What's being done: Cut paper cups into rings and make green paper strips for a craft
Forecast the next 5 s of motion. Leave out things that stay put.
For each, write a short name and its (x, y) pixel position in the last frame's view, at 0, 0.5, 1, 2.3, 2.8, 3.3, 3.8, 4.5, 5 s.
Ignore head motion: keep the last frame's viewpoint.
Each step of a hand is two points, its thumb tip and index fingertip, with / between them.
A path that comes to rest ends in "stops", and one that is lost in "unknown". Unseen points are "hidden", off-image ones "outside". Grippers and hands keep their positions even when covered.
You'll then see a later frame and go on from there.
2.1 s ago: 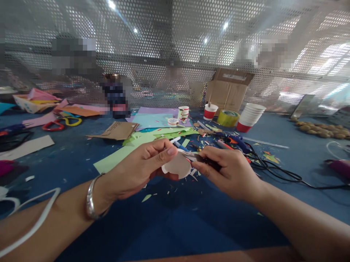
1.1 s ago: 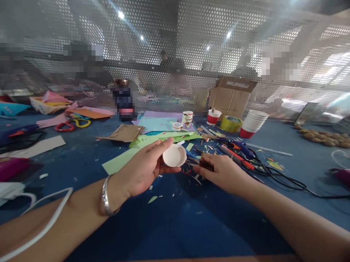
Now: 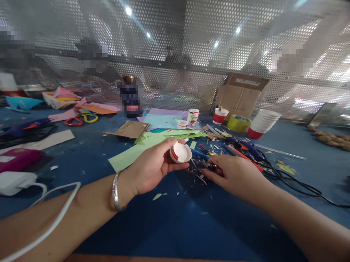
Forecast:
cut-down paper cup: (180, 153) (175, 146) (197, 175) (195, 179) (188, 177) stops
red-handled scissors: (211, 168) (216, 167) (213, 169) hidden (213, 169) (217, 175) (219, 174) (224, 161) (213, 156)
wide light green paper piece: (127, 158) (127, 158) (127, 158) (127, 158) (127, 158) (147, 147) (139, 156) (169, 152) (187, 159)
left hand: (177, 140)/(186, 141) (174, 136)/(181, 136) (201, 166)/(201, 163) (193, 171)/(201, 166) (175, 148)/(183, 150) (156, 143)/(154, 133) (156, 139)/(152, 137) (169, 126)/(159, 137) (186, 136)/(187, 139)
right hand: (206, 169)/(214, 172) (207, 164)/(211, 166) (203, 165)/(202, 171) (203, 169)/(208, 177) (199, 166)/(204, 174) (208, 166)/(216, 173) (215, 179)/(219, 179) (221, 148)/(220, 153) (199, 160)/(208, 165)

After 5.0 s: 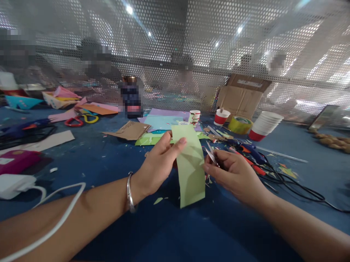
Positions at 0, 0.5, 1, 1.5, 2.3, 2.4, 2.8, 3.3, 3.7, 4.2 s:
red-handled scissors: (215, 160) (225, 163) (221, 164) (217, 161) (214, 160) (213, 160) stops
wide light green paper piece: (189, 164) (181, 139) (168, 128) (172, 131) (174, 134) (173, 134) (172, 135) (172, 136) (172, 137) (175, 140)
left hand: (188, 140)/(189, 143) (192, 146)/(197, 153) (179, 135)/(188, 134) (181, 136)/(191, 137) (196, 153)/(199, 149) (196, 156)/(199, 150) (195, 155)/(197, 147) (199, 159)/(198, 154) (200, 160)/(199, 154) (202, 161)/(202, 158)
right hand: (201, 164)/(210, 170) (210, 155)/(214, 162) (209, 156)/(214, 170) (207, 161)/(208, 174) (208, 161)/(213, 178) (208, 161)/(213, 178) (206, 163)/(211, 179) stops

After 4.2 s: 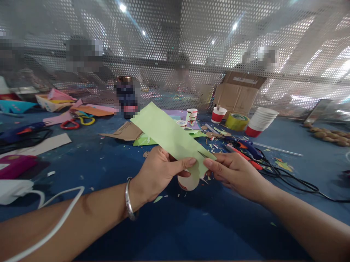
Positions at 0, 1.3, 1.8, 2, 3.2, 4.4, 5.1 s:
wide light green paper piece: (172, 139) (176, 146) (177, 148) (181, 152) (177, 149) (180, 152) (180, 150)
left hand: (199, 159)/(200, 156) (200, 154)/(199, 158) (201, 157)/(202, 160) (202, 159)/(203, 161) (200, 155)/(197, 157) (203, 159)/(202, 159) (203, 159)/(202, 162)
right hand: (203, 160)/(211, 177) (202, 162)/(213, 178) (201, 163)/(213, 179) (201, 163)/(207, 178) (200, 167)/(206, 180) (201, 166)/(212, 183) (202, 164)/(215, 182)

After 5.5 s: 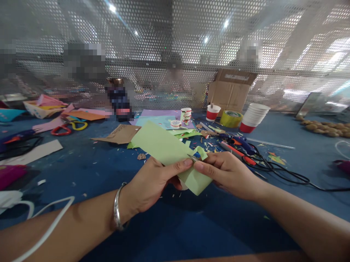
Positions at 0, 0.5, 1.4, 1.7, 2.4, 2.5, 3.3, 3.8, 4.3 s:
wide light green paper piece: (172, 153) (172, 153) (171, 152) (174, 155) (177, 159) (176, 159) (180, 165) stops
left hand: (194, 159)/(193, 164) (194, 159)/(192, 167) (187, 156)/(186, 158) (192, 158)/(189, 161) (194, 160)/(192, 163) (194, 161)/(193, 164) (186, 155)/(183, 165) (184, 153)/(183, 169) (192, 159)/(190, 165)
right hand: (193, 164)/(204, 181) (193, 163)/(209, 179) (193, 166)/(201, 183) (192, 168)/(196, 181) (192, 165)/(210, 179) (192, 165)/(208, 180) (193, 169)/(198, 181) (193, 168)/(196, 177) (191, 171)/(194, 178)

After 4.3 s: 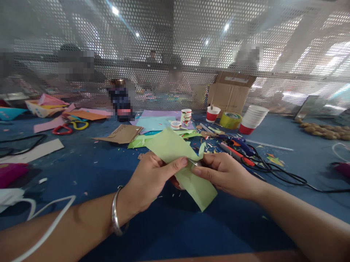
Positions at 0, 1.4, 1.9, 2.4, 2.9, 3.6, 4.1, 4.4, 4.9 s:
wide light green paper piece: (183, 164) (189, 174) (190, 173) (190, 175) (193, 177) (194, 181) (196, 179) (197, 180) (198, 181)
left hand: (192, 159)/(191, 165) (199, 165)/(191, 170) (192, 161)/(191, 168) (193, 160)/(191, 167) (195, 161)/(194, 168) (189, 158)/(187, 169) (192, 159)/(189, 170) (193, 160)/(189, 171) (193, 161)/(187, 175)
right hand: (191, 171)/(194, 177) (191, 170)/(195, 179) (192, 171)/(204, 180) (191, 169)/(201, 179) (192, 167)/(208, 179) (191, 169)/(207, 180) (191, 166)/(209, 179) (192, 166)/(209, 179) (192, 166)/(203, 180)

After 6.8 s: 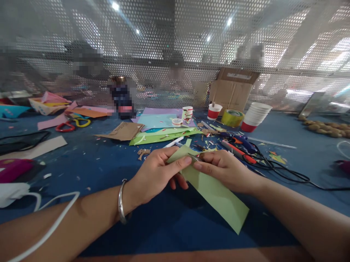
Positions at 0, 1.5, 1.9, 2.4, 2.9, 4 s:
red-handled scissors: (197, 159) (198, 162) (217, 158) (222, 154) (206, 161) (202, 168)
wide light green paper piece: (209, 185) (212, 208) (173, 194) (166, 177) stops
thin green paper strip: hidden hidden (190, 157) (195, 157) (187, 160) (193, 170)
left hand: (195, 158)/(191, 164) (201, 170)/(195, 176) (171, 155)/(173, 155) (175, 150)/(177, 149) (168, 145)/(168, 147) (189, 158)/(183, 161)
right hand: (192, 163)/(203, 176) (192, 172)/(210, 177) (205, 150)/(219, 161) (208, 148)/(224, 153) (208, 162)/(206, 161) (202, 164)/(190, 156)

